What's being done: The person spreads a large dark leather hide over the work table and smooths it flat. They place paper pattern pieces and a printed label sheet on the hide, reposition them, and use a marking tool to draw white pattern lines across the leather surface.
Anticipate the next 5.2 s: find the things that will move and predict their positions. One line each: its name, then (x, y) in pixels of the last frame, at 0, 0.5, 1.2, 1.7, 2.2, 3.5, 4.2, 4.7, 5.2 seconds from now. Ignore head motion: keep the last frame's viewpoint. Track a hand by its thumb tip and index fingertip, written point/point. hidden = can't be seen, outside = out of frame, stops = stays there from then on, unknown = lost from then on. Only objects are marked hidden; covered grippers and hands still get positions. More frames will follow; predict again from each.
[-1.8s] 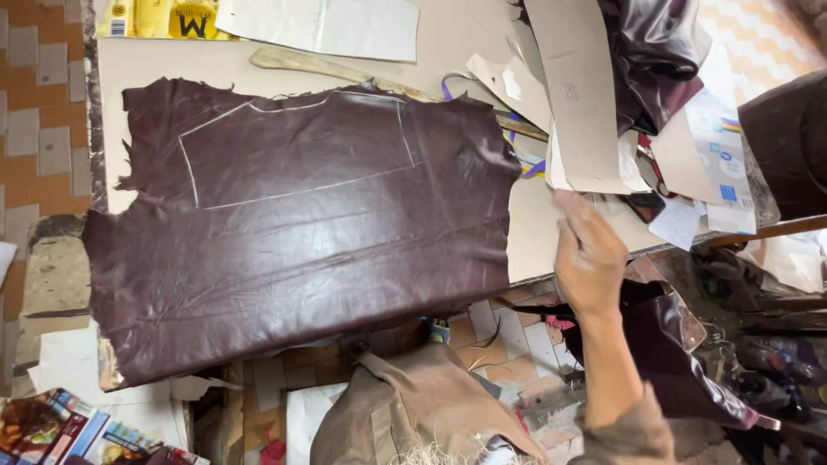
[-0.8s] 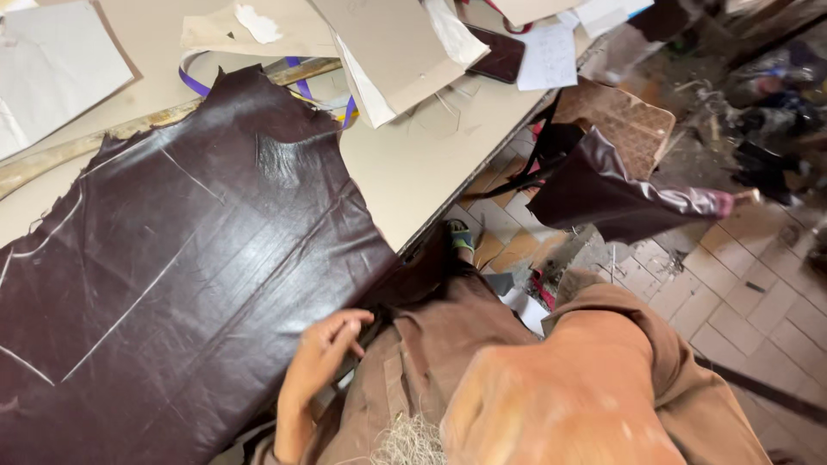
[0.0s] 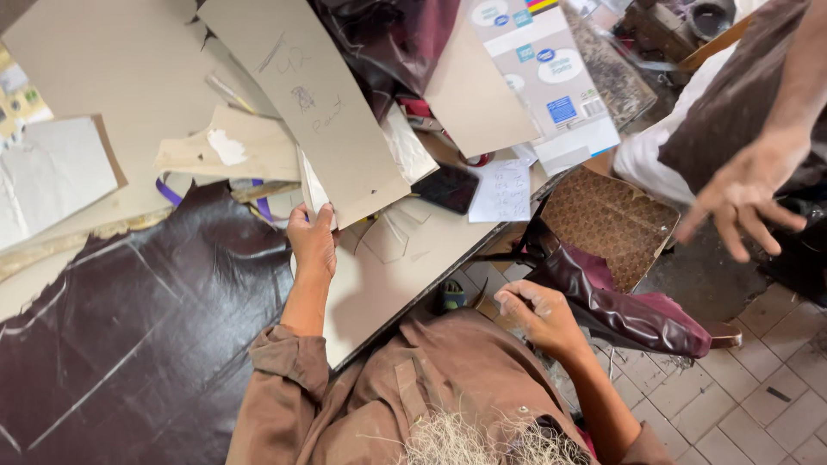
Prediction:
small burgundy leather offcut: (607, 300) (602, 295) (627, 302) (614, 276) (562, 276) (592, 274) (571, 260) (503, 280) hidden
large leather hide with many chalk lines: (375, 32) (375, 32) (375, 32) (375, 32) (375, 32) outside (269, 146) (231, 301) (224, 290)
long white printed pattern piece with cardboard back: (310, 103) (333, 95) stops
left hand: (330, 206)/(319, 203) (323, 248)/(307, 236) (305, 322)/(269, 300) (391, 288)/(401, 274) (509, 314)/(526, 311) outside unknown
right hand: (503, 297)/(500, 297) (639, 311)/(644, 309) (554, 267)/(574, 262) (637, 299)/(633, 288) (529, 359)/(539, 350) (615, 271)/(624, 267) (584, 251)/(596, 244) (450, 256)/(448, 248) (277, 276)/(283, 244)

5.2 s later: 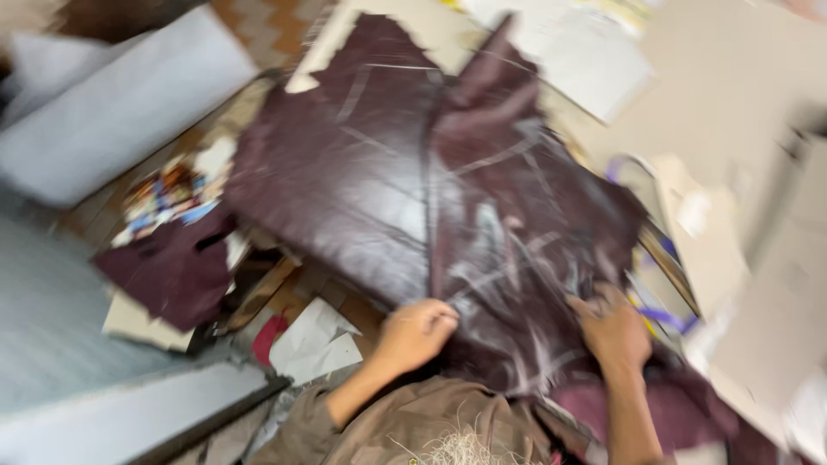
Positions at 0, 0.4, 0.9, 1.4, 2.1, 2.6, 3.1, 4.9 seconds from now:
large leather hide with many chalk lines: (530, 245) (517, 219) (493, 199) (479, 204) (404, 199) (432, 208) (438, 224) (461, 224)
small white marking chalk: hidden hidden (545, 243) (574, 263) (625, 299) hidden hidden hidden
left hand: (445, 319)/(446, 315) (480, 336)/(482, 322) (456, 341)/(479, 316) (335, 216)/(359, 173) (325, 344)/(350, 334) (352, 367)/(361, 360) (316, 352)/(312, 339) (410, 356)/(433, 363)
right hand: (574, 298)/(601, 289) (581, 283)/(604, 277) (567, 195)/(528, 214) outside (635, 265)/(640, 247) (591, 290)/(600, 280) (595, 288)/(596, 278) (632, 291)/(646, 295)

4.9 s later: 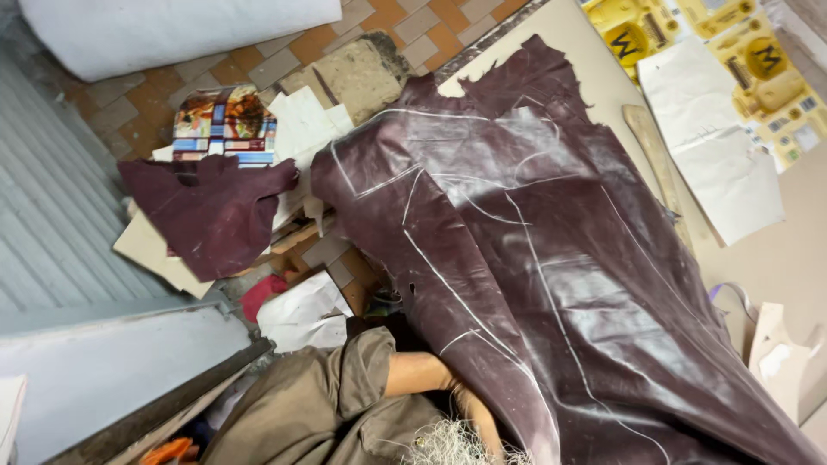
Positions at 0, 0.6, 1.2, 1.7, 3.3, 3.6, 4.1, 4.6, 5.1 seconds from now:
large leather hide with many chalk lines: (556, 297) (481, 225) (498, 257) (497, 259) hidden (214, 171) (226, 182) (218, 191) (218, 191)
yellow printed pattern piece with cream back: (782, 355) (782, 355) (782, 355) (713, 380) (706, 438) (674, 423) outside outside (618, 454)
left hand: (517, 449)/(525, 455) (490, 388)/(498, 382) (518, 414)/(513, 409) (517, 398)/(497, 388) unknown
right hand: (697, 428)/(705, 435) (632, 407)/(629, 425) (726, 401)/(801, 389) (743, 400)/(810, 359) outside outside outside outside outside

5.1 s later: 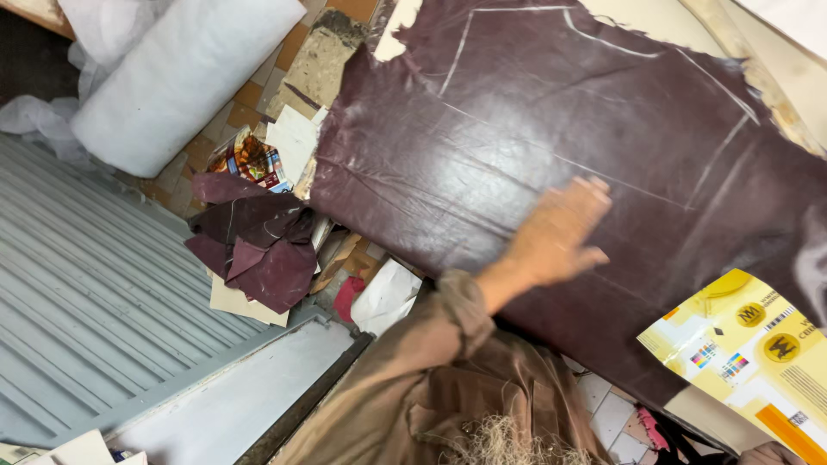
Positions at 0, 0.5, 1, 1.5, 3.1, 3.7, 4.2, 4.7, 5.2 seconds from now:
dark leather hide with one chalk outline: (556, 168) (556, 168) (556, 168) (547, 190) (544, 158) stops
yellow printed pattern piece with cream back: (749, 368) (765, 254) outside stops
long white printed pattern piece with cardboard back: hidden hidden hidden hidden outside outside outside (704, 242) (568, 220)
left hand: (592, 258)/(595, 198) (389, 137)/(365, 98) (341, 167)/(326, 137) (351, 162)/(331, 149) (608, 245)/(615, 189) (607, 245)/(612, 189) (616, 242)/(620, 185) (453, 174)/(432, 130) (343, 161)/(324, 127)
right hand: outside outside (709, 447)/(712, 444) (654, 408)/(634, 406) outside outside unknown

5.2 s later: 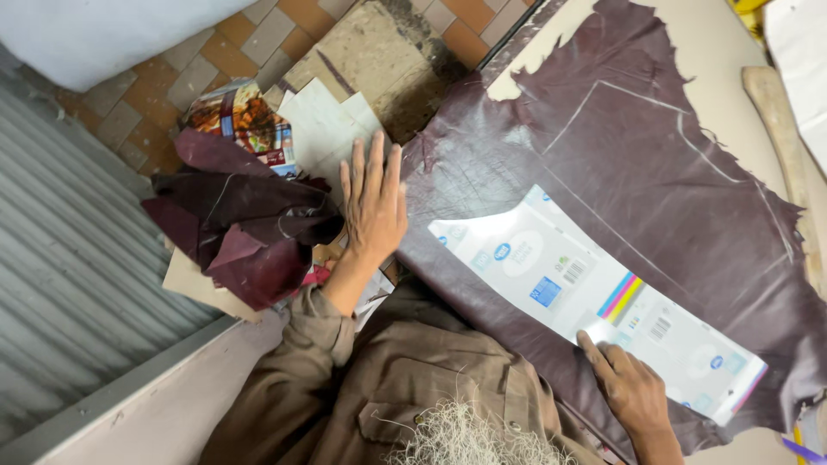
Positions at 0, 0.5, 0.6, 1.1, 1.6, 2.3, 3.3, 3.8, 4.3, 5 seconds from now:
long white printed pattern piece with cardboard back: (601, 294) (589, 273) (587, 266) (557, 261) (559, 266) (569, 270) (578, 263) (591, 266) (594, 258) (572, 251)
small white marking chalk: hidden hidden hidden hidden hidden hidden (688, 321) (431, 178) (437, 182) (525, 141)
left hand: (412, 188)/(405, 148) (508, 265)/(523, 218) (503, 260)/(518, 212) (498, 263)/(509, 221) (490, 265)/(504, 224) (493, 261)/(510, 218) (498, 260)/(513, 215) (500, 260)/(492, 235) (502, 264)/(498, 235) (499, 260)/(511, 212)
right hand: (604, 363)/(581, 333) (603, 347)/(612, 331) (648, 353)/(666, 349) (691, 379)/(702, 387) (632, 380)/(695, 329) (636, 373)/(693, 334) (670, 300)/(678, 309) (451, 188)/(443, 175) (463, 196)/(449, 186) (551, 141)/(539, 135)

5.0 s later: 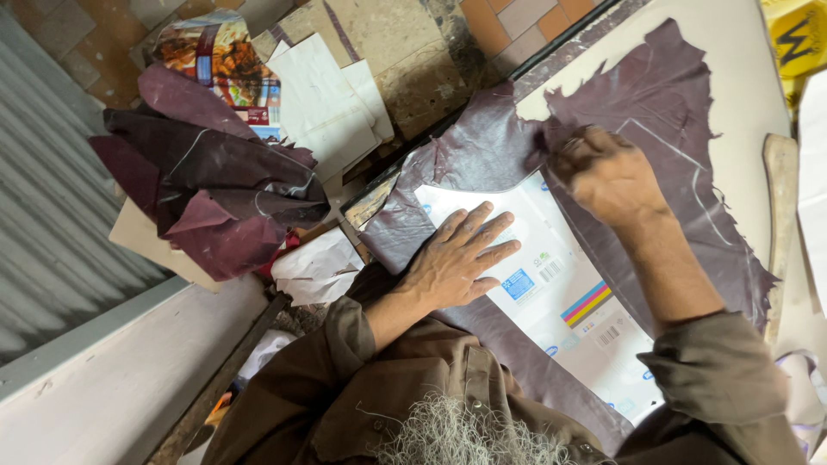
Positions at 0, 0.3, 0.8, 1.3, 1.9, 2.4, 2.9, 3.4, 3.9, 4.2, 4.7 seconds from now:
long white printed pattern piece with cardboard back: (569, 291) (549, 285) (551, 295) (556, 294) (572, 304) (569, 304) (568, 301) (568, 306) (552, 298) (559, 297) (583, 327)
small white marking chalk: (545, 168) (548, 180) (599, 278) (717, 411) (431, 230) (468, 281) (513, 331) (488, 308) (632, 438) outside outside
left hand: (493, 285)/(517, 241) (494, 284)/(517, 241) (496, 291)/(524, 247) (496, 288)/(527, 249) (523, 237)/(518, 195) (534, 244)/(524, 196) (535, 249)/(510, 189) (518, 228)/(534, 230) (512, 212)/(540, 242) (529, 260)/(556, 261) (613, 422)/(683, 404)
right hand: (573, 174)/(561, 166) (554, 185)/(561, 176) (597, 289)/(601, 279) (715, 421)/(722, 415) (432, 243)/(436, 234) (468, 295)/(472, 280) (516, 341)/(522, 332) (493, 318)/(495, 310) (633, 444)/(641, 440) outside outside

